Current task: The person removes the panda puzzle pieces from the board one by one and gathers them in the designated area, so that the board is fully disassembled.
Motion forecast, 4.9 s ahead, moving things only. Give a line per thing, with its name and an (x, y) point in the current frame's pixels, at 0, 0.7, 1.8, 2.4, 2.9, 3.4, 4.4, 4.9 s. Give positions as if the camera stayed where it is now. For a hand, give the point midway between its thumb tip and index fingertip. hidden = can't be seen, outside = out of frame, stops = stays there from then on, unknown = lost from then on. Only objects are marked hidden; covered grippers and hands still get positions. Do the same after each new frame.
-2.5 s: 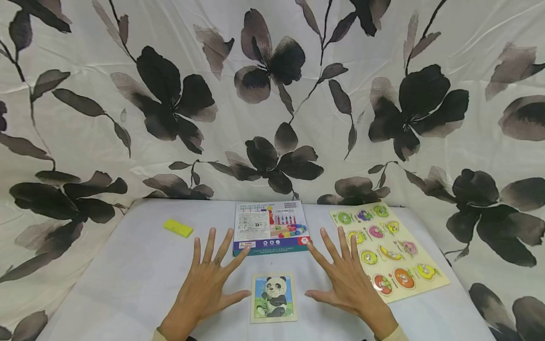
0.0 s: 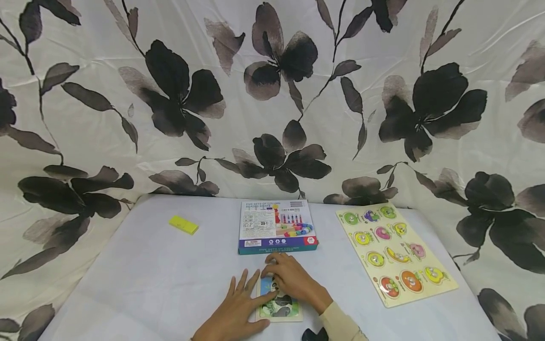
blue sky corner puzzle piece: (266, 282) (266, 281) (266, 281) (309, 273) (313, 280) stops
right hand: (260, 273) (260, 271) (259, 274) (302, 266) (304, 269) (268, 275) (269, 276) (272, 272)

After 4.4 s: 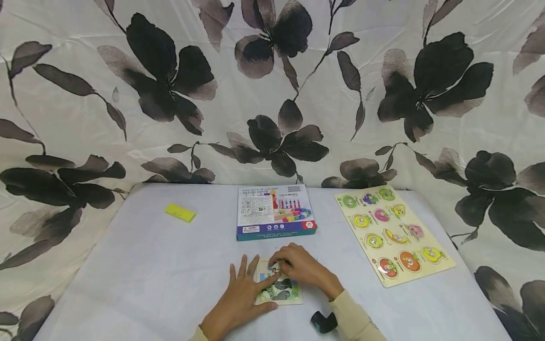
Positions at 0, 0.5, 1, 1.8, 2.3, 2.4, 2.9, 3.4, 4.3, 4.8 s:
panda face puzzle piece: (276, 267) (278, 265) (313, 251) (330, 262) stops
right hand: (267, 263) (270, 259) (305, 245) (323, 256) (321, 258) (321, 258) (322, 257) (322, 256) (277, 263) (277, 269)

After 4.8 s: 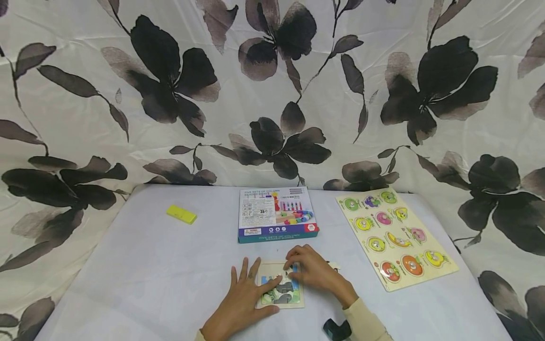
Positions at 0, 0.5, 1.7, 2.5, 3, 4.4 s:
panda ear and sky corner puzzle piece: (291, 269) (292, 270) (291, 271) (292, 269) (290, 270) (307, 265)
right hand: (279, 271) (280, 273) (279, 272) (278, 266) (280, 263) (299, 254)

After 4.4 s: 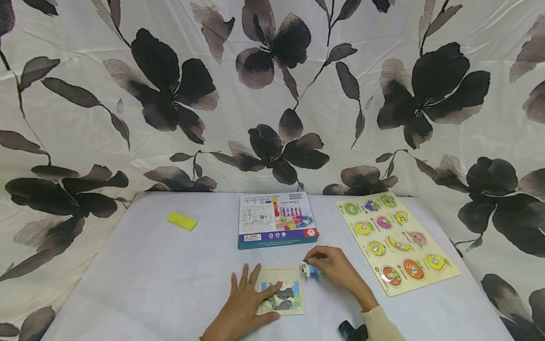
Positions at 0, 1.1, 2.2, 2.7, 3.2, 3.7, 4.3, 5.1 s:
panda ear and sky corner puzzle piece: (307, 270) (357, 269) (350, 272) stops
right hand: (299, 259) (347, 259) (340, 262) (339, 262) (339, 261) (320, 254) (265, 267) (262, 278)

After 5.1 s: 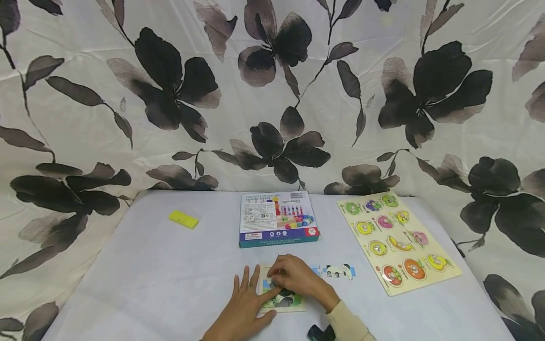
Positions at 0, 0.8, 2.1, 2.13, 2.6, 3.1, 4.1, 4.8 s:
blue and green bamboo edge puzzle piece: (267, 284) (268, 285) (268, 285) (267, 285) (267, 285) (268, 284) (311, 276) (323, 289)
right hand: (262, 276) (262, 278) (259, 279) (259, 278) (259, 279) (259, 278) (301, 268) (314, 282)

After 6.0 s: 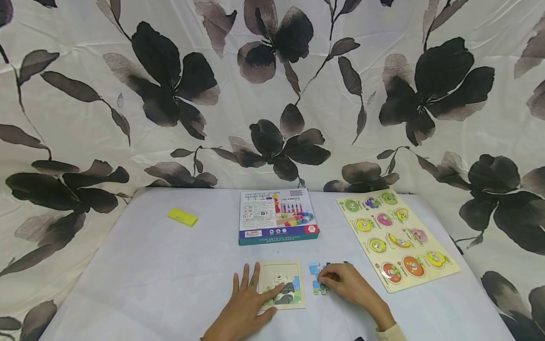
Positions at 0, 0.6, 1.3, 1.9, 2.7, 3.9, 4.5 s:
left hand: (275, 295) (274, 295) (279, 294) (286, 297) unknown
right hand: (310, 279) (302, 275) (272, 273) (279, 269) (277, 270) (272, 274) (274, 269)

